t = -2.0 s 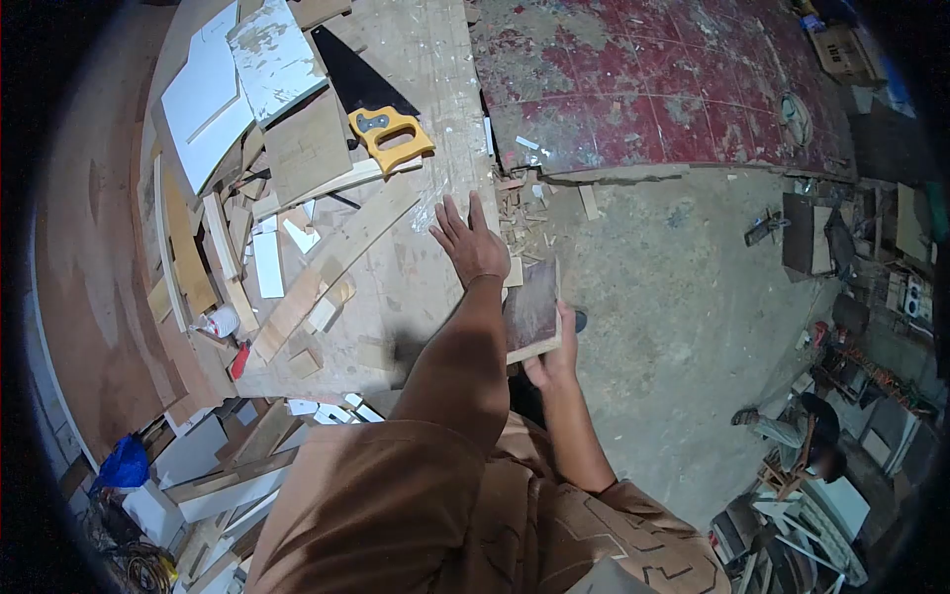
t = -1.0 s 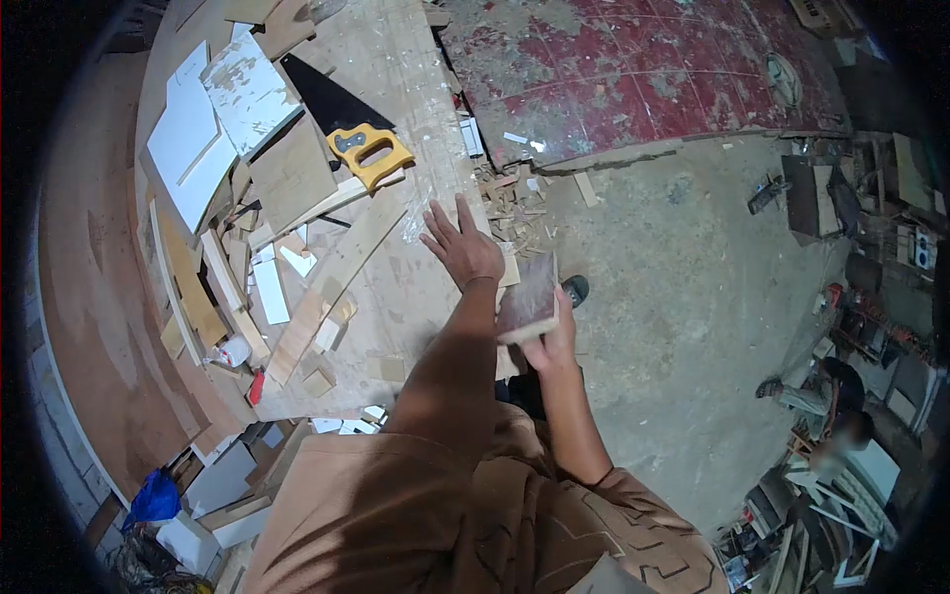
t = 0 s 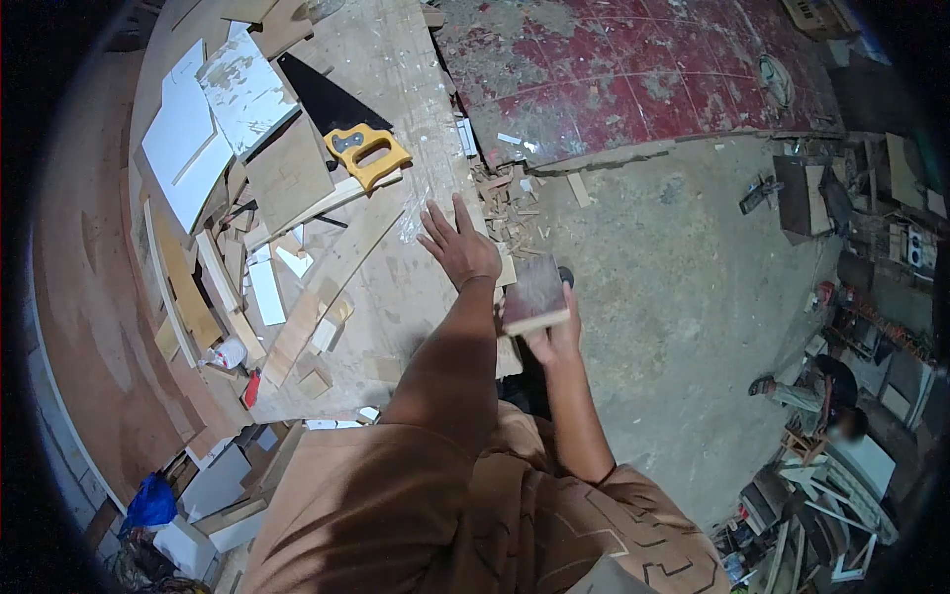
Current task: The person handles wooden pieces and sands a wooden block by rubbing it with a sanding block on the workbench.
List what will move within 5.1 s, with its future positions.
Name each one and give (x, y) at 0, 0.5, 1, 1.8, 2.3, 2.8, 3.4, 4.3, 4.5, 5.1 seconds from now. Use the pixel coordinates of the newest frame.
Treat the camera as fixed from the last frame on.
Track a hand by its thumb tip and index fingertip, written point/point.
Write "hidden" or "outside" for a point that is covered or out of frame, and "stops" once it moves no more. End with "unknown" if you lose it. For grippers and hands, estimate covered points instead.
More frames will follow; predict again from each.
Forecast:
wooden sanding block with dark sandpaper: (533, 296) (524, 297) (528, 294) (526, 294) (526, 287) (530, 294) (531, 278) (520, 270) (526, 278) (533, 300)
right hand: (564, 283)/(533, 278) (556, 285)/(525, 275) (556, 275)/(527, 281) (538, 266)/(518, 282) (535, 255)/(520, 277) (535, 258)/(521, 285) (538, 252)/(524, 272) (526, 265)/(512, 266) (548, 284)/(526, 277) (559, 280)/(532, 278)

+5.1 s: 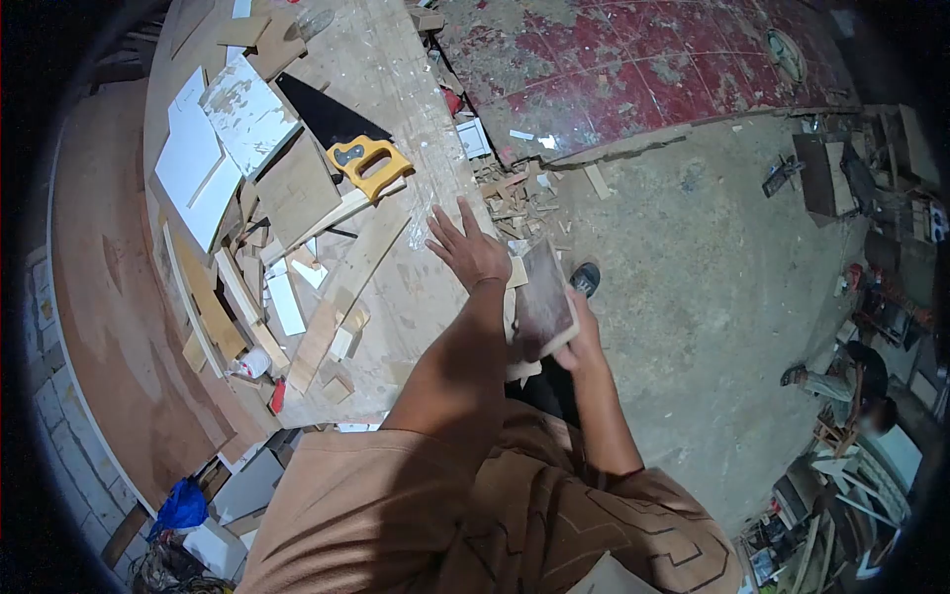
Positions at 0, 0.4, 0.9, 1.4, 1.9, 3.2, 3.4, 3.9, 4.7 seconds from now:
wooden sanding block with dark sandpaper: (545, 300) (541, 292) (544, 303) (541, 288) (538, 288) (540, 294) (530, 268) (532, 260) (537, 238)
right hand: (571, 279)/(544, 277) (567, 272)/(538, 270) (572, 297)/(538, 283) (569, 269)/(538, 265) (562, 269)/(537, 274) (549, 272)/(536, 291) (540, 242)/(528, 266) (541, 256)/(530, 251) (535, 273)/(551, 238)

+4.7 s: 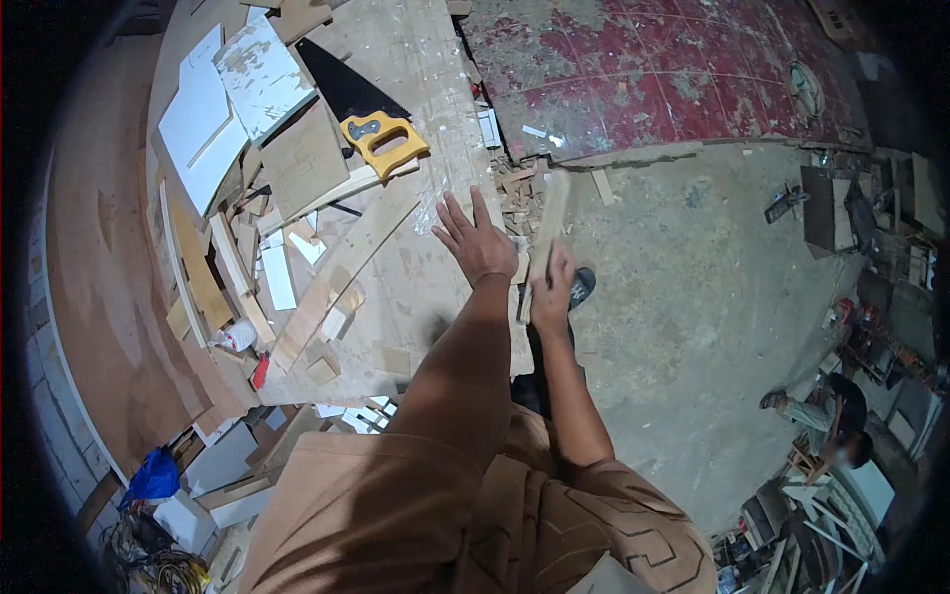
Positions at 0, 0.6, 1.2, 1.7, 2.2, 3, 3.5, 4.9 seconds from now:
wooden sanding block with dark sandpaper: (546, 238) (564, 293) (555, 287) (543, 303) (543, 289) (555, 290) (560, 293) (587, 286)
right hand: (539, 272)/(559, 239) (584, 284)/(568, 275) (560, 271)/(547, 278) (568, 273)/(548, 279) (567, 259)/(544, 270) (565, 268)/(551, 282) (552, 264)/(552, 287) (610, 267)/(589, 269)

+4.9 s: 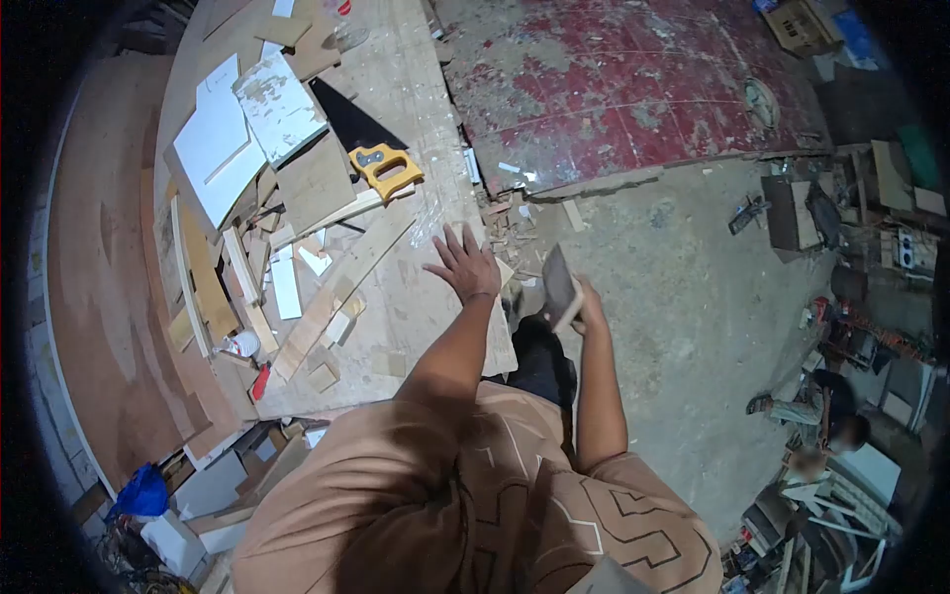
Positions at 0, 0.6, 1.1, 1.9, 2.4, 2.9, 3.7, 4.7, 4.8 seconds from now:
wooden sanding block with dark sandpaper: (560, 290) (626, 315) (579, 307) (578, 297) (568, 287) (532, 237) (522, 232) (509, 257) (513, 265)
small pale wooden block: (503, 272) (482, 252) (492, 304) (493, 281) stops
left hand: (484, 245)/(464, 226) (492, 263)/(476, 260) (497, 321)/(492, 283) (497, 302)/(505, 284) (499, 283)/(493, 250) (471, 248)/(447, 226) (476, 245)/(454, 219) stops
right hand: (578, 270)/(560, 276) (650, 307)/(627, 303) (602, 294)/(579, 295) (599, 302)/(566, 288) (581, 297)/(555, 283) (536, 275)/(550, 236) (525, 273)/(535, 227) (494, 293)/(508, 251) (496, 305)/(512, 263)

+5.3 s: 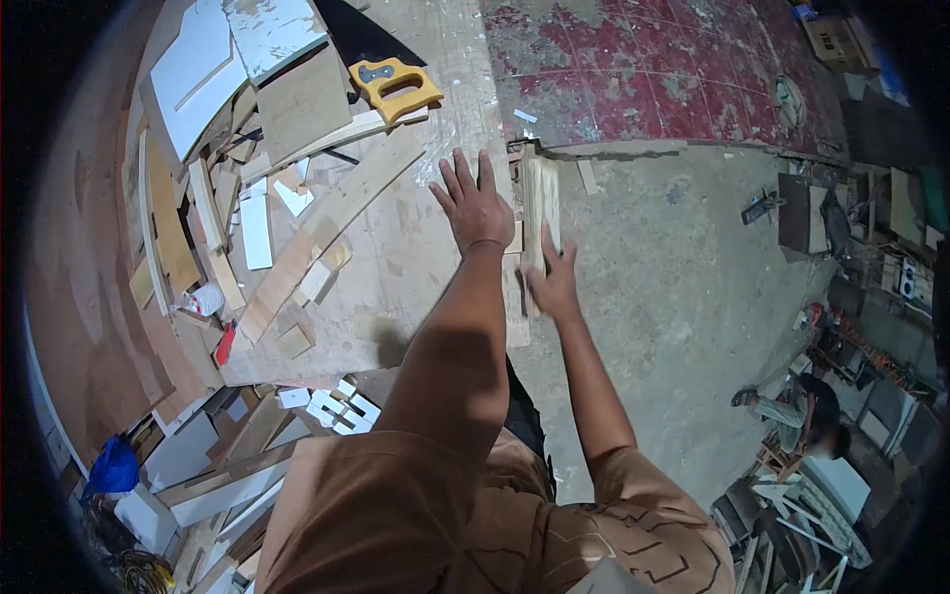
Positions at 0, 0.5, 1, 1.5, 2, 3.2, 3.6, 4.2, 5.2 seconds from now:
wooden sanding block with dark sandpaper: (542, 226) (541, 223) (562, 178) (538, 238) (539, 249) (547, 141) (540, 271) (544, 263) (549, 231)
right hand: (523, 269)/(546, 223) (526, 265)/(549, 220) (543, 211)/(568, 174) (520, 280)/(546, 235) (516, 290)/(543, 244) (532, 177)/(549, 138) (529, 309)/(545, 265) (516, 291)/(543, 255) (511, 255)/(548, 224)

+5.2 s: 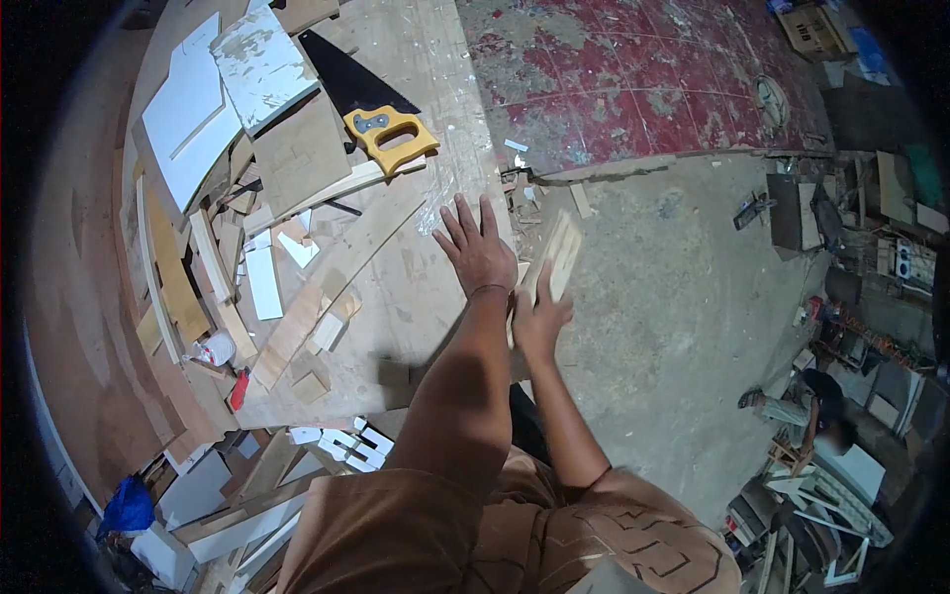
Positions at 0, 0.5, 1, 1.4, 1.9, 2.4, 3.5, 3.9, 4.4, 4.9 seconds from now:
wooden sanding block with dark sandpaper: (549, 270) (540, 315) (540, 283) (542, 294) (543, 317) (536, 303) (546, 324) (548, 326) (543, 322) (534, 297)
right hand: (515, 296)/(548, 263) (535, 309)/(555, 285) (525, 298)/(547, 268) (536, 298)/(548, 277) (536, 314)/(534, 305) (534, 304)/(540, 284) (548, 328)/(545, 310) (546, 309)/(542, 303) (541, 324)/(537, 317) (532, 294)/(530, 286)

